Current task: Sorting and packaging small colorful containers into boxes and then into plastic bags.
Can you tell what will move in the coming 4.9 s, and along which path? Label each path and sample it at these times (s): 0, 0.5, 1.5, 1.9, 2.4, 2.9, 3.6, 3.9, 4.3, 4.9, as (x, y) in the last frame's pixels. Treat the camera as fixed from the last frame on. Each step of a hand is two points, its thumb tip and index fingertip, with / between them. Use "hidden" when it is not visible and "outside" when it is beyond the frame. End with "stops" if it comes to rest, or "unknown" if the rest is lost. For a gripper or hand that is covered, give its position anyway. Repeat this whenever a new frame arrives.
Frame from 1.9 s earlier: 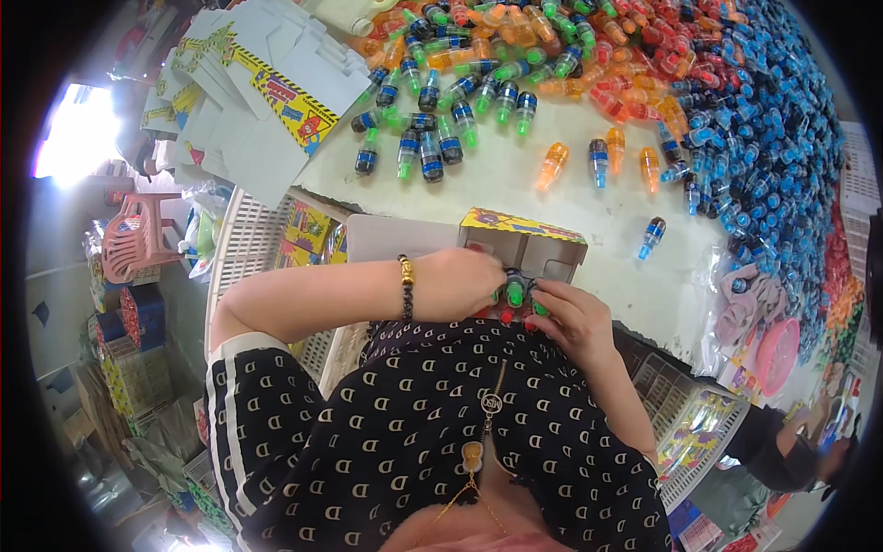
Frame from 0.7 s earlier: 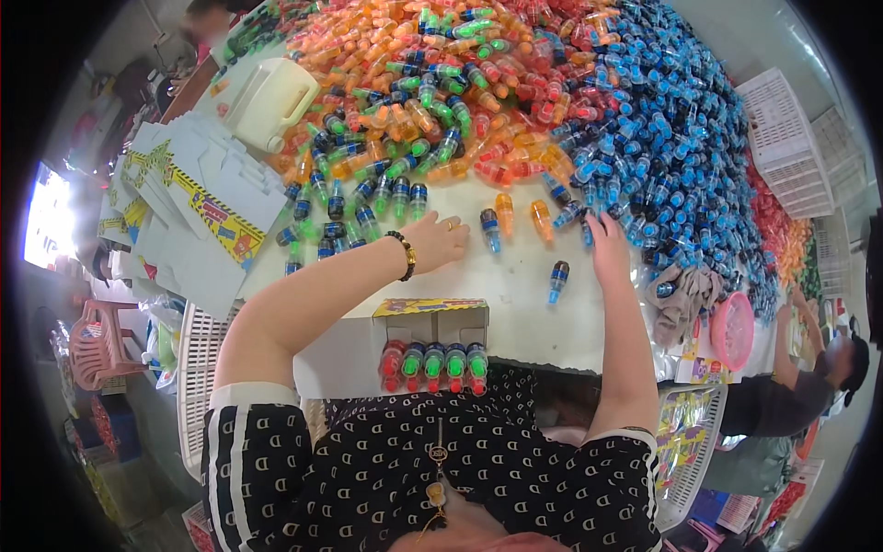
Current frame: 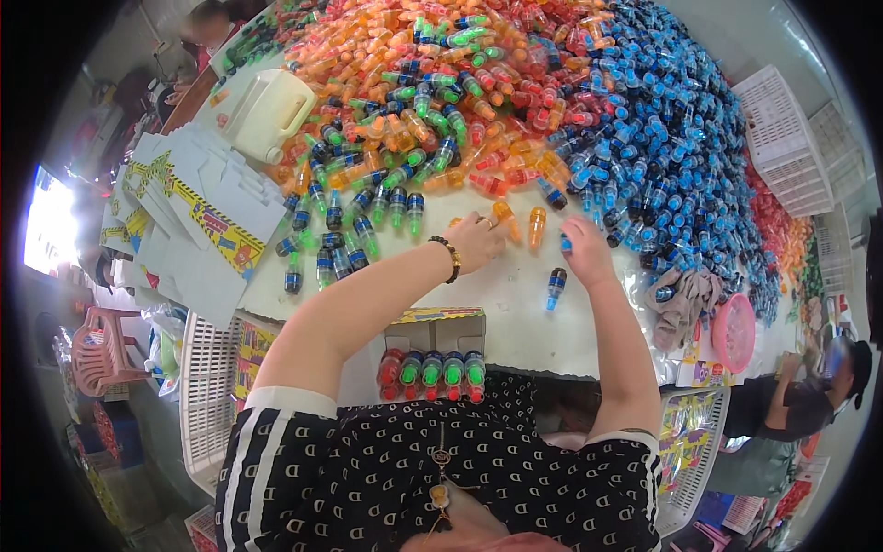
small orange bottle: (455, 225) (441, 275) (382, 352) stops
small blue bottle: (490, 225) (467, 247) (403, 352) stops
pair of blue bottles: (566, 244) (539, 285) (449, 354) (444, 356) stops
small blue bottle: hidden hidden (372, 270) (382, 282) (487, 313) (472, 346) stops
left hand: (482, 251)/(496, 241) (475, 245)/(477, 236) (385, 336)/(399, 319) (373, 273)/(388, 267) (440, 355)/(450, 325) (427, 370)/(434, 341) (361, 256)/(369, 244) (340, 246)/(345, 234) (359, 194)/(367, 157) (392, 138)/(385, 127)
right hand: (569, 244)/(561, 230) (550, 298)/(537, 283) (474, 353)/(468, 334) (455, 294)/(445, 282) (497, 322)/(498, 302) (490, 359)/(477, 346) (480, 277)/(458, 255) (432, 216)/(399, 197) (482, 145)/(480, 122) (478, 208)/(483, 178)

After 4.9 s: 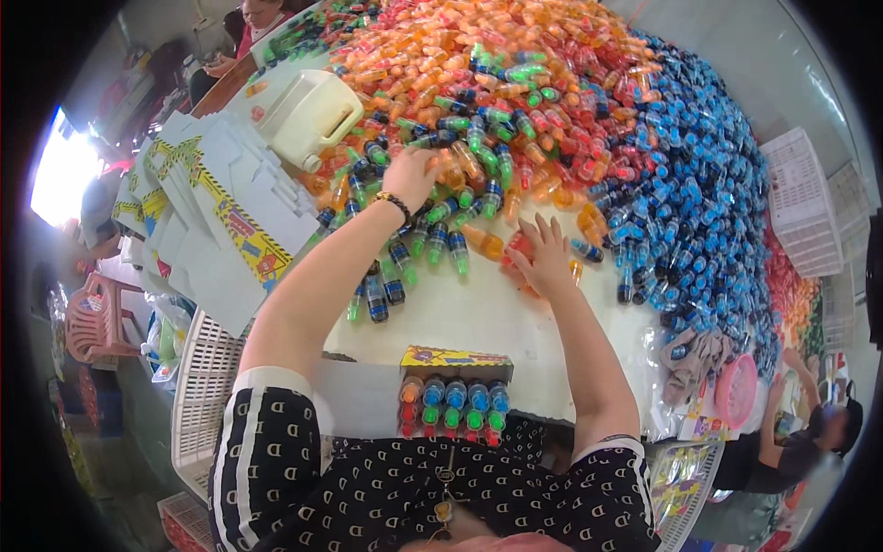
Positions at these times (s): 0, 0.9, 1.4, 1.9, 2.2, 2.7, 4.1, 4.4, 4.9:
clear plastic bag: hidden hidden hidden hidden hidden hidden (660, 371) (660, 368) (678, 371)
bunch of orange bottles: (439, 166) (477, 224) (499, 260) (480, 288) (469, 277) (451, 374) hidden hidden hidden
bunch of orange bottles: hidden (576, 334) (594, 278) (594, 228) (601, 253) (488, 382) hidden hidden hidden
left hand: (438, 169)/(432, 155) (491, 242)/(483, 234) (510, 251)/(499, 245) (485, 292)/(487, 280) (481, 277)/(481, 268) (448, 383)/(458, 371) (463, 420)/(488, 384) (464, 424)/(489, 387) (460, 396)/(482, 372)
right hand: (514, 252)/(522, 222) (568, 328)/(570, 316) (598, 266)/(605, 260) (601, 230)/(603, 232) (599, 242)/(604, 235) (493, 384)/(486, 368) (661, 386)/(663, 388) (664, 379)/(669, 380) (729, 355)/(725, 355)

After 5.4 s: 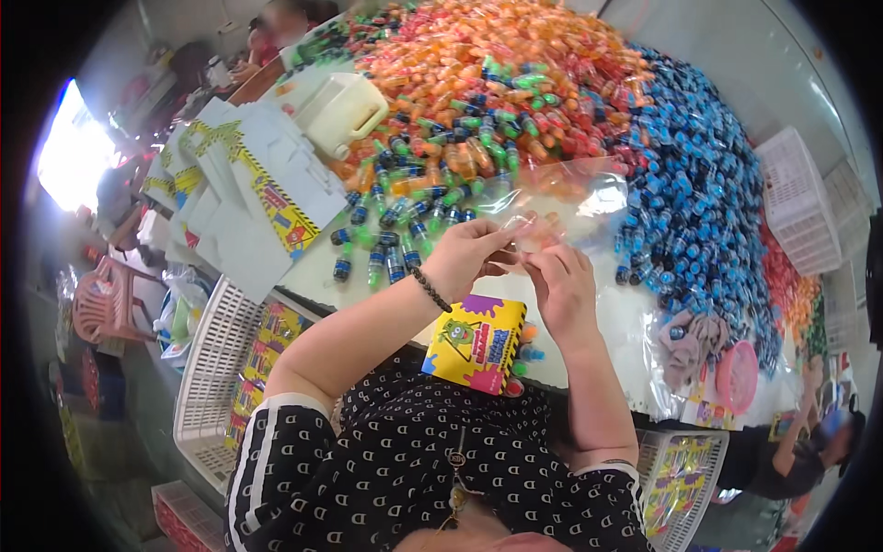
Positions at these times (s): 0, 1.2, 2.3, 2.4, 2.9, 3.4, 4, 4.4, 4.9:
yellow printed display box: (476, 344) (476, 344) (476, 344) (476, 344) (474, 347) (472, 372) (462, 364) stops
clear plastic bag: (559, 207) (522, 250) (511, 293) (509, 292) (512, 290) (495, 305) (476, 316) (470, 317) (463, 343)
left hand: (507, 229)/(513, 239) (491, 243)/(488, 237) (429, 285)/(435, 281) (436, 289)/(440, 283) (439, 310)/(440, 302) (425, 325)/(422, 323) (411, 352)/(414, 342) (413, 355)/(417, 346) (394, 406)/(402, 403)
right hand: (529, 266)/(534, 257) (541, 254)/(551, 240) (554, 328)/(551, 308) (551, 339)/(552, 320) (536, 342)/(536, 327) (524, 369)/(529, 357) (528, 374)/(527, 367) (520, 372)/(523, 367) (518, 420)/(523, 414)

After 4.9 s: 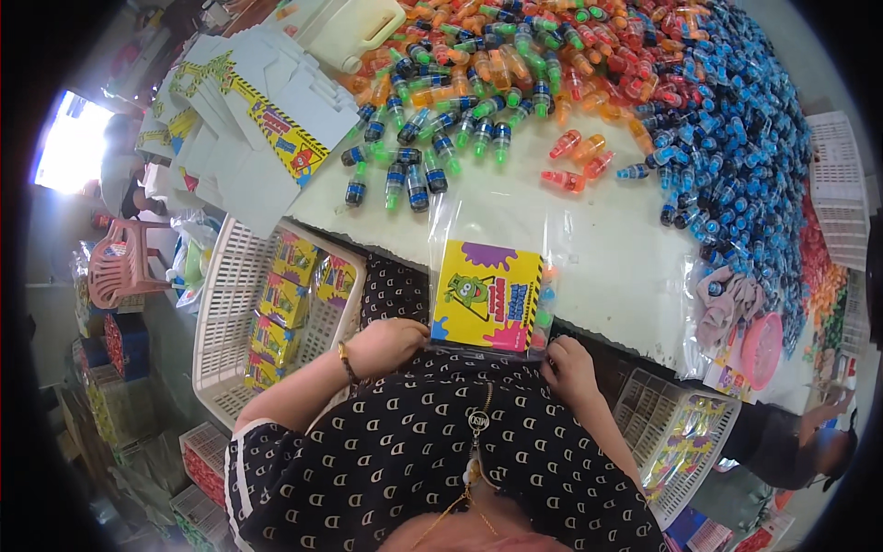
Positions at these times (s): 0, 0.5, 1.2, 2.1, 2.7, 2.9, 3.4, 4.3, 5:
yellow printed display box: (487, 297) (498, 279) (290, 343) (315, 336) hidden hidden hidden hidden hidden
clear plastic bag: (491, 273) (504, 259) (293, 334) (317, 328) hidden hidden hidden hidden hidden
yellow printed display box: hidden hidden (282, 122) (282, 122) (278, 100) (255, 39) (505, 221) (506, 273) (485, 289)
left hand: (414, 344)/(423, 339) (467, 298)/(474, 295) (287, 346)/(301, 342) (296, 232)/(294, 222) (276, 102)/(265, 111) (269, 67)/(253, 77) (468, 198)/(429, 136) (484, 257)/(480, 218) (482, 259)/(479, 205)
right hand: (545, 362)/(551, 357) (545, 339)/(541, 322) (504, 324)/(497, 319) (502, 327)/(496, 324) (500, 333)/(496, 328) (510, 317)/(505, 309) (562, 263)/(577, 234) (534, 277)/(569, 222) (526, 295)/(552, 231)

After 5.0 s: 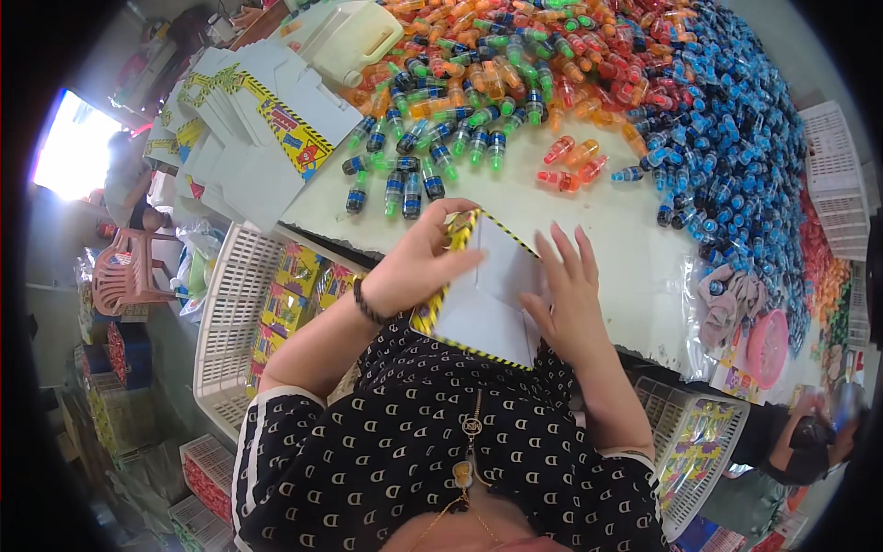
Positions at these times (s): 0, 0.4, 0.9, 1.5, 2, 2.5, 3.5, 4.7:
yellow printed display box: (483, 290) (499, 293) (492, 289) (503, 280) (510, 249) (511, 246) (518, 252) (509, 292)
left hand: (478, 259)/(476, 208) (484, 254)/(493, 213) (476, 239)/(480, 237) (487, 246)/(493, 240) (490, 229)/(498, 222) (487, 234)/(495, 221) (485, 231)/(494, 219) (488, 257)/(494, 241)
right hand: (525, 298)/(548, 231) (547, 320)/(569, 270) (491, 308)/(477, 284) (585, 97)/(592, 85) (553, 106)/(552, 89) (615, 67)/(621, 59) (622, 132)/(625, 109) (643, 186)/(658, 168)

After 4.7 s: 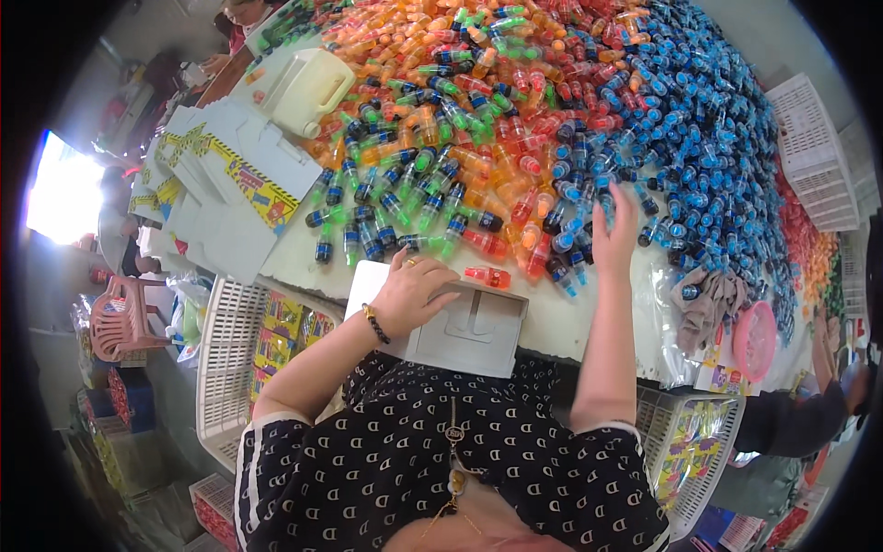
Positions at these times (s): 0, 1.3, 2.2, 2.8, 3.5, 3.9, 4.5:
bunch of red bottles: hidden (483, 154) (502, 184) (473, 219) (452, 209) (454, 335) (459, 366)
bunch of red bottles: hidden (512, 254) (526, 213) (525, 212) (524, 204) (486, 332) (476, 364)
left hand: (448, 295)/(453, 279) (507, 156)/(493, 154) (519, 193)/(502, 188) (493, 201)/(484, 198) (471, 190)/(468, 193) (462, 343)/(464, 324) (464, 359)/(472, 350)
right hand: (599, 205)/(612, 185) (507, 257)/(503, 236) (519, 202)/(536, 199) (521, 197)/(535, 192) (516, 189)/(525, 172) (481, 342)/(486, 315) (483, 384)/(478, 351)

